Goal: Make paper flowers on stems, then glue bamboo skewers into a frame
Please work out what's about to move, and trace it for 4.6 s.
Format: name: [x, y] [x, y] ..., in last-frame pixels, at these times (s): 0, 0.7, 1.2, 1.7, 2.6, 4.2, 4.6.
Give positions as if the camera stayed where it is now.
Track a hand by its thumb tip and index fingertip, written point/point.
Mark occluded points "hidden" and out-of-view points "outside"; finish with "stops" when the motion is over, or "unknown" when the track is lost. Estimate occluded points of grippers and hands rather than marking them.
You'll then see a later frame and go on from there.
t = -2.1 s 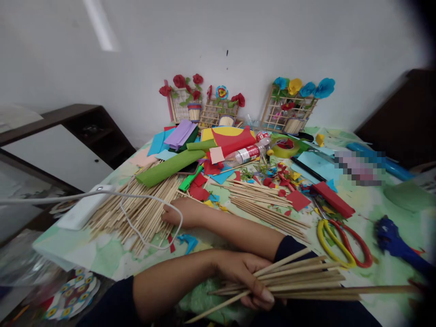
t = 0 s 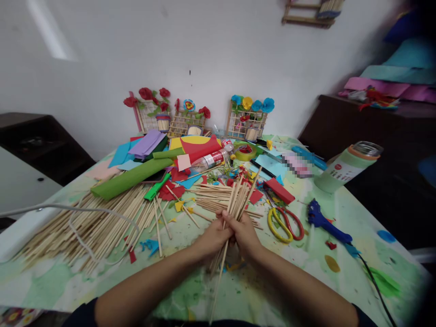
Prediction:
bundle of long bamboo skewers: [232, 221] [245, 218] [251, 221] [251, 221] stops
left hand: [241, 222]/[237, 230] [220, 243]/[225, 220] [134, 225]/[136, 228] unknown
right hand: [223, 211]/[219, 214] [227, 219]/[223, 223] [233, 220]/[233, 226] stops

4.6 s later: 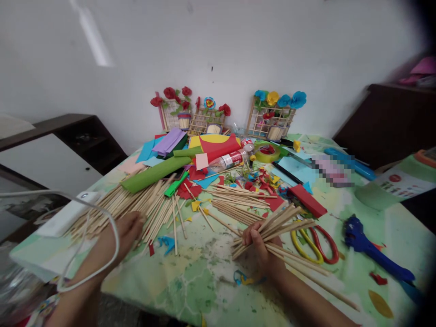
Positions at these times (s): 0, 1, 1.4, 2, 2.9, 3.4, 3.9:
bundle of long bamboo skewers: [270, 232] [271, 228] [278, 232] [281, 228] [278, 228] stops
thin bamboo skewer: hidden [244, 223] [233, 204] [244, 197] [198, 182] hidden hidden
left hand: [149, 220]/[146, 229] [235, 236]/[243, 224] [221, 219]/[228, 208] [230, 207]/[239, 201] [186, 201]/[193, 198] [152, 218]/[151, 224] [149, 215]/[150, 219]
right hand: [252, 229]/[250, 239] [249, 229]/[251, 228] [259, 225]/[259, 234] stops

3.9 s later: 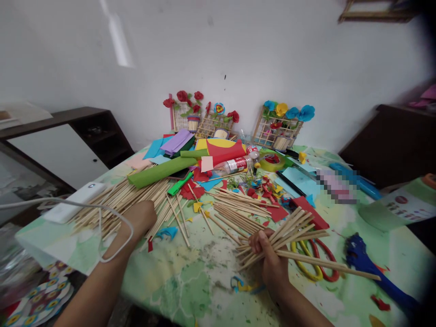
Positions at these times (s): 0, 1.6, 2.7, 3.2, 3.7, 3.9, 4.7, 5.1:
thick flat bamboo stick: hidden hidden [204, 188] [240, 236] [240, 227] [203, 191] [204, 176] [204, 176]
left hand: [151, 212]/[151, 215] [133, 203]/[135, 204] [190, 214]/[194, 204] [223, 252]/[224, 247] [218, 238]/[217, 238] [203, 198]/[201, 199] unknown
right hand: [261, 233]/[260, 243] [260, 232]/[260, 245] [262, 231]/[261, 244] [265, 228]/[261, 232] [264, 228]/[260, 228] [265, 226]/[263, 232] stops

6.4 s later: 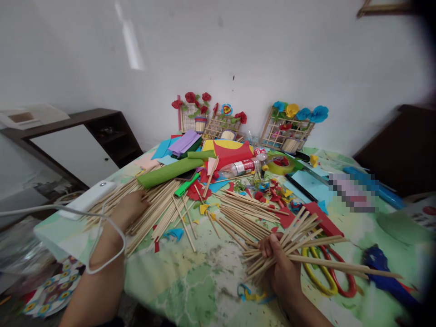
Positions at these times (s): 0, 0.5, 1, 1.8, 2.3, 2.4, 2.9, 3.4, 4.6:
long bamboo skewer: hidden hidden hidden hidden hidden hidden [248, 213] [251, 242] [258, 232]
right hand: [272, 236]/[272, 240] [273, 236]/[272, 238] [273, 237]/[272, 238] [271, 237]/[272, 240] [273, 236]/[272, 240] [273, 236]/[272, 240] [274, 237]/[272, 241] [272, 234]/[270, 242] [271, 234]/[270, 229]

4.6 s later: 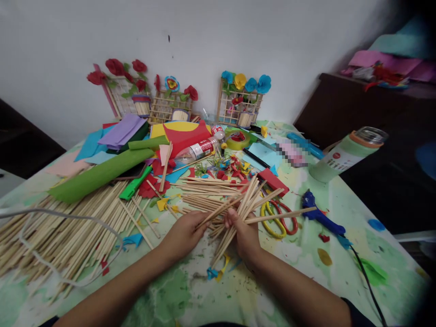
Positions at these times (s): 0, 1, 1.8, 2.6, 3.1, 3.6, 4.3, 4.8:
bundle of long bamboo skewers: [242, 214] [242, 215] [243, 217] [244, 216] [244, 217] [245, 218] [256, 208] [248, 233]
long bamboo skewer: [219, 211] [224, 206] [208, 226] [211, 224] [212, 223] [211, 224] [225, 221] hidden
bunch of short bamboo sticks: [209, 188] [209, 188] [209, 188] [215, 188] [219, 190] [218, 184] [226, 166] [238, 225]
left hand: [210, 224]/[218, 220] [185, 198]/[189, 193] [199, 195]/[204, 191] [205, 190]/[205, 193] [206, 193]/[215, 186] [207, 183]/[212, 182] [209, 177]/[212, 177] [236, 241]/[244, 230]
right hand: [230, 209]/[230, 205] [235, 202]/[239, 207] [230, 208]/[230, 209] [233, 207]/[232, 209] [233, 207]/[231, 210] [231, 208]/[229, 210] [247, 196]/[243, 195] [223, 240]/[231, 229]

